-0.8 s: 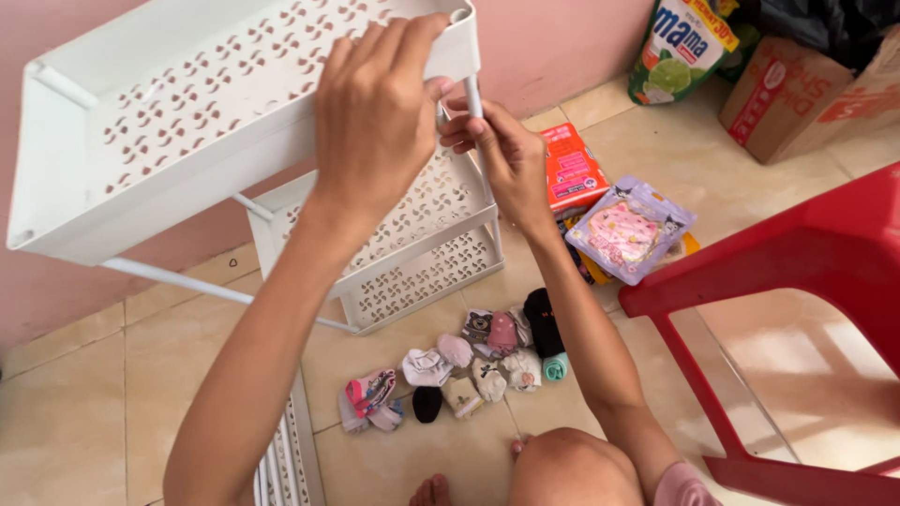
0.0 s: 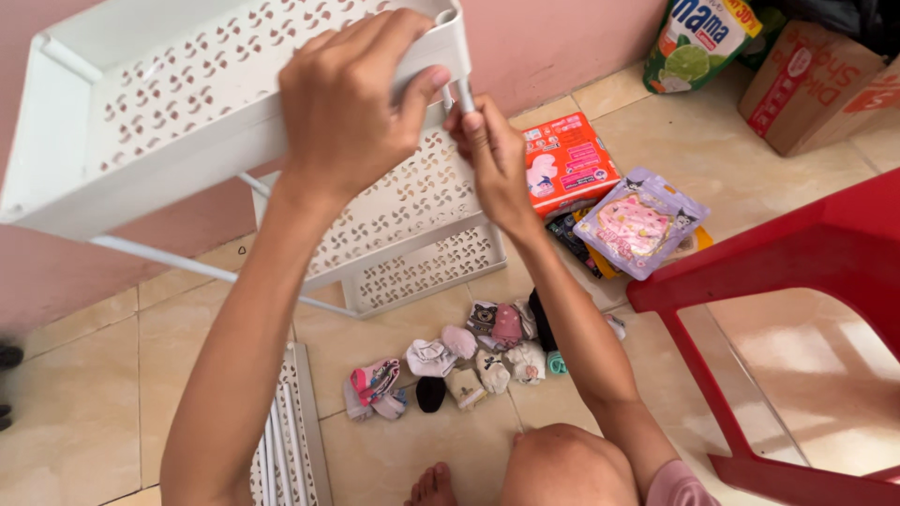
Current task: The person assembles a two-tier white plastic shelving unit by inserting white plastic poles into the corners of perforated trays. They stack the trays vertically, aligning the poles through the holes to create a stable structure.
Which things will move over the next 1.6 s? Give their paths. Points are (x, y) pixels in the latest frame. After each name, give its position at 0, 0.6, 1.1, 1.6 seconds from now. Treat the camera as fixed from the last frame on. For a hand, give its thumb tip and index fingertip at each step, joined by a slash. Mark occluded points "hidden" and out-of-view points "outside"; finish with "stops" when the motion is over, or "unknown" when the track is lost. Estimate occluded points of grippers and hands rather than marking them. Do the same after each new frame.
white perforated plastic tray: (225, 101) (192, 99) (194, 97) (201, 83)
left hand: (433, 72)/(416, 45) (397, 100)/(368, 87) (406, 113)/(378, 98) (408, 134)/(364, 129)
right hand: (466, 111)/(447, 127) (417, 159)/(406, 167) (429, 160)/(419, 174) (441, 150)/(414, 153)

